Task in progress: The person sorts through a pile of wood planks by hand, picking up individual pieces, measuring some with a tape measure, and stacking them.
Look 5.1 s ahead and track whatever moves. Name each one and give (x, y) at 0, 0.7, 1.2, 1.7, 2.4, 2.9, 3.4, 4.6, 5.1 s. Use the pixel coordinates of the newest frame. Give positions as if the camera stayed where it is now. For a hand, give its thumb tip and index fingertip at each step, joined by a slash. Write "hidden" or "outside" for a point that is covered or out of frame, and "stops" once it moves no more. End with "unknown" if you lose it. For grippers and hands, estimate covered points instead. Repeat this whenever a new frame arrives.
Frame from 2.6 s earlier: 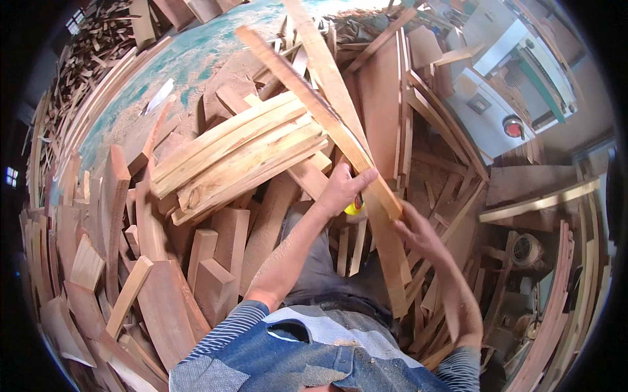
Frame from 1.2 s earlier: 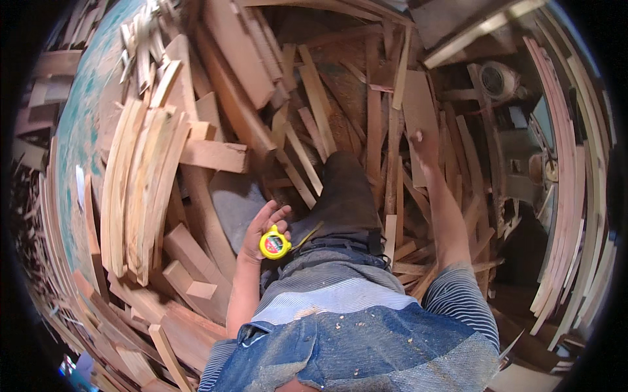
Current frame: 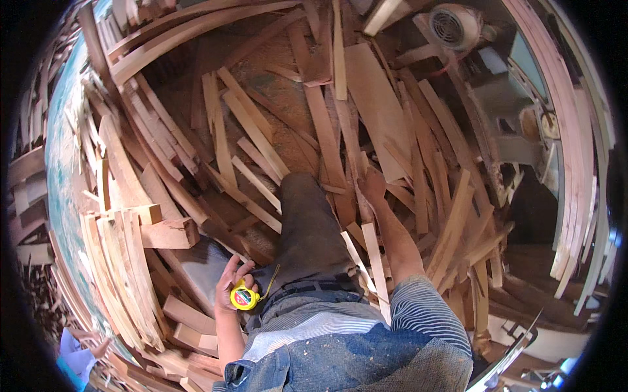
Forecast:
yellow tape measure: (243, 296) (243, 295) (248, 294) (259, 284) (254, 281) (248, 296) (243, 296) (246, 291) (255, 287)
wide thin board with a thin stick: (378, 110) (382, 115) (387, 100) (402, 58) (32, 154) hidden hidden hidden hidden
bunch of thin pale and brown slats: (339, 49) (339, 49) (339, 49) (339, 49) (339, 49) (339, 49) (334, 46) (333, 80) (158, 122)
thin tan wood slat: hidden hidden hidden hidden hidden (298, 144) (281, 127) stops
left hand: (229, 273)/(237, 255) (230, 272)/(239, 253) (234, 273)/(241, 252) (250, 268)/(254, 240) (245, 261)/(249, 249) (239, 273)/(243, 254) (229, 273)/(238, 254) (234, 270)/(241, 251) (245, 266)/(251, 242)
right hand: (361, 179)/(371, 171) (397, 172)/(394, 176) (406, 135)/(403, 134) (485, 152)/(476, 150) (46, 164)/(61, 156) (368, 158)/(368, 161) (341, 104)/(351, 98) (354, 140)/(354, 136) (309, 203)/(312, 173)

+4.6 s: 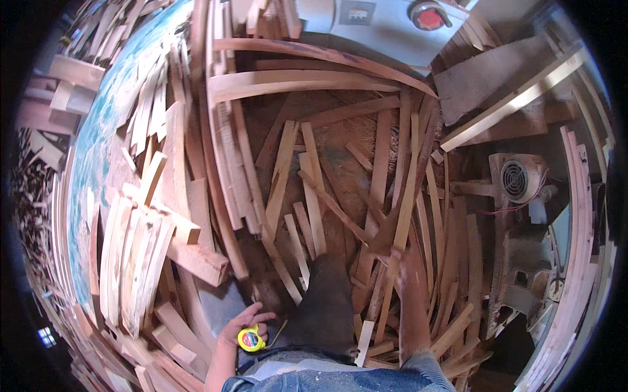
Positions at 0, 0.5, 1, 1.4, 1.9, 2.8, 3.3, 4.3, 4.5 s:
yellow tape measure: (251, 339) (258, 337) (253, 340) (245, 342) (245, 337) (247, 336) (266, 329) hidden hidden
bunch of thin pale and brown slats: (406, 201) (226, 299) hidden hidden hidden hidden hidden hidden hidden
thin tan wood slat: (336, 209) (336, 209) (336, 209) (336, 209) (351, 219) (387, 231) (387, 231) hidden hidden
long thin brown strip: hidden hidden hidden hidden hidden (440, 237) (424, 272) (201, 198) (228, 195)
left hand: (248, 318)/(261, 305) (260, 320)/(272, 301) (254, 320)/(264, 308) (246, 321)/(259, 307) (241, 312)/(258, 301) (245, 313)/(259, 301) (276, 311)/(282, 297) (155, 309)/(140, 293) (139, 296)/(123, 290)
right hand: (393, 247)/(394, 242) (349, 308)/(360, 283) (153, 79)/(169, 75) (349, 207)/(358, 198) (389, 265)/(398, 257) (419, 295)/(431, 291) (398, 316)/(402, 311) (288, 338)/(284, 318) (298, 322)/(300, 299)

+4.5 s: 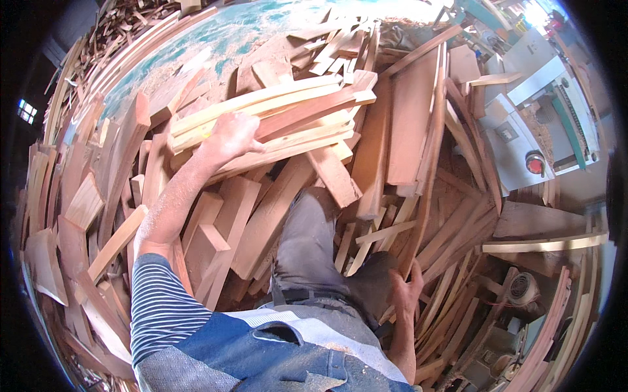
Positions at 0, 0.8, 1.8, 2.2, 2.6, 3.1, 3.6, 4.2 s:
yellow tape measure: hidden (213, 137) (335, 254) (396, 258) (370, 238) (362, 233) (361, 215) (215, 92)
pair of knotty pale planks: hidden hidden (411, 352) (434, 219) (399, 217) (390, 212) (380, 191) (266, 68)
left hand: (262, 151)/(246, 132) (253, 122)/(252, 102) (364, 262)/(366, 245) (432, 246)/(428, 235) (404, 224)/(404, 211) (393, 212)/(395, 206) (390, 181)/(397, 187) (251, 104)/(247, 69)
right hand: (393, 271)/(403, 255) (426, 323)/(435, 324) (402, 349)/(411, 354) (413, 267)/(444, 251) (408, 254)/(407, 246) (379, 254)/(401, 224) (387, 231)/(391, 201) (406, 266)/(408, 260)

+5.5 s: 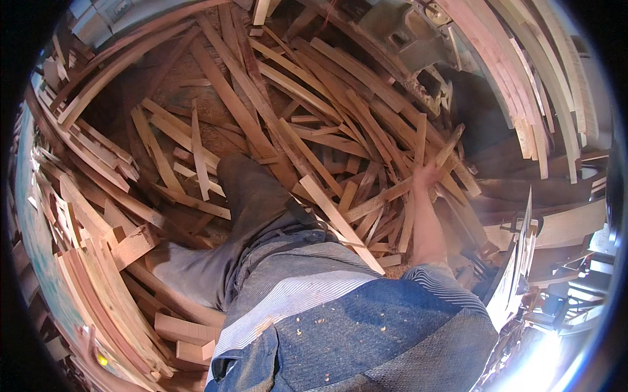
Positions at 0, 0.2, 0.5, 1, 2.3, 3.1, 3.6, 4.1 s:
yellow tape measure: (102, 360) (95, 344) (101, 295) (109, 269) (182, 213) (157, 304) (156, 320) (152, 328)
pair of narrow yellowish planks: (430, 162) (427, 163) (421, 168) (405, 172) (162, 117) (130, 311) (119, 315) (117, 319)
left hand: (88, 323)/(73, 318) (76, 304)/(61, 297) (96, 259)/(77, 239) (112, 238)/(93, 213) (162, 183)/(157, 154) (130, 307)/(121, 287) (126, 329)/(129, 313) (124, 327)/(126, 317)
right hand: (418, 160)/(428, 156) (423, 163)/(435, 168) (428, 172)/(431, 176) (391, 203)/(406, 202) (254, 189)/(241, 163) (139, 275)/(112, 278) (101, 301)/(96, 317) (100, 307)/(92, 324)

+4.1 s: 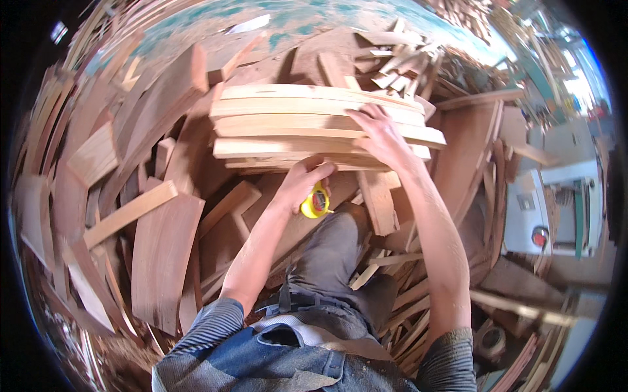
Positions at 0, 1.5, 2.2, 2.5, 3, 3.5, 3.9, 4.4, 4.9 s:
yellow tape measure: (315, 202) (387, 278) (338, 278) (332, 272) (324, 261) (330, 263) (346, 280) (399, 322) (392, 298)
whitish plank: hidden (426, 340) (340, 162) (319, 138) (313, 139) stops
flat light tan plank: hidden hidden hidden hidden hidden (436, 362) (431, 360) (432, 342) (404, 298)
left hand: (333, 165)/(334, 167) (408, 263)/(410, 263) (356, 259)/(355, 253) (348, 250)/(348, 245) (336, 240)/(348, 238) (350, 253)/(353, 251) (359, 277)/(360, 270) (413, 324)/(409, 320) (416, 293)/(404, 297)
right hand: (361, 141)/(351, 111) (400, 373)/(403, 373) (393, 216)/(399, 198) (366, 161)/(359, 143) (422, 273)/(430, 268) (407, 377)/(406, 383) (399, 377)/(400, 384) (398, 356)/(396, 352) (409, 379)/(408, 381)

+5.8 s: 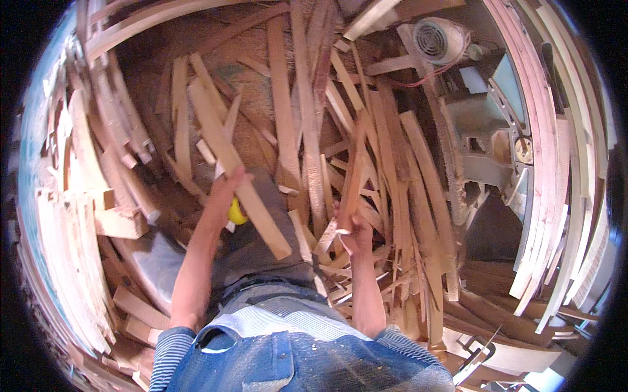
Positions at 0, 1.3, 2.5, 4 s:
yellow tape measure: (237, 210) (108, 293) (185, 280) (171, 290)
flat light tan plank: (237, 171) (67, 312) (67, 282) hidden
reddish-brown edged plank: (353, 174) (56, 282) (54, 286) hidden
left hand: (241, 169)/(247, 175) (102, 299)/(89, 269) (154, 265)/(164, 245) (152, 265)/(158, 253)
right hand: (353, 217)/(347, 201) (100, 296)/(67, 269) (52, 260)/(43, 260) (384, 204)/(393, 199)

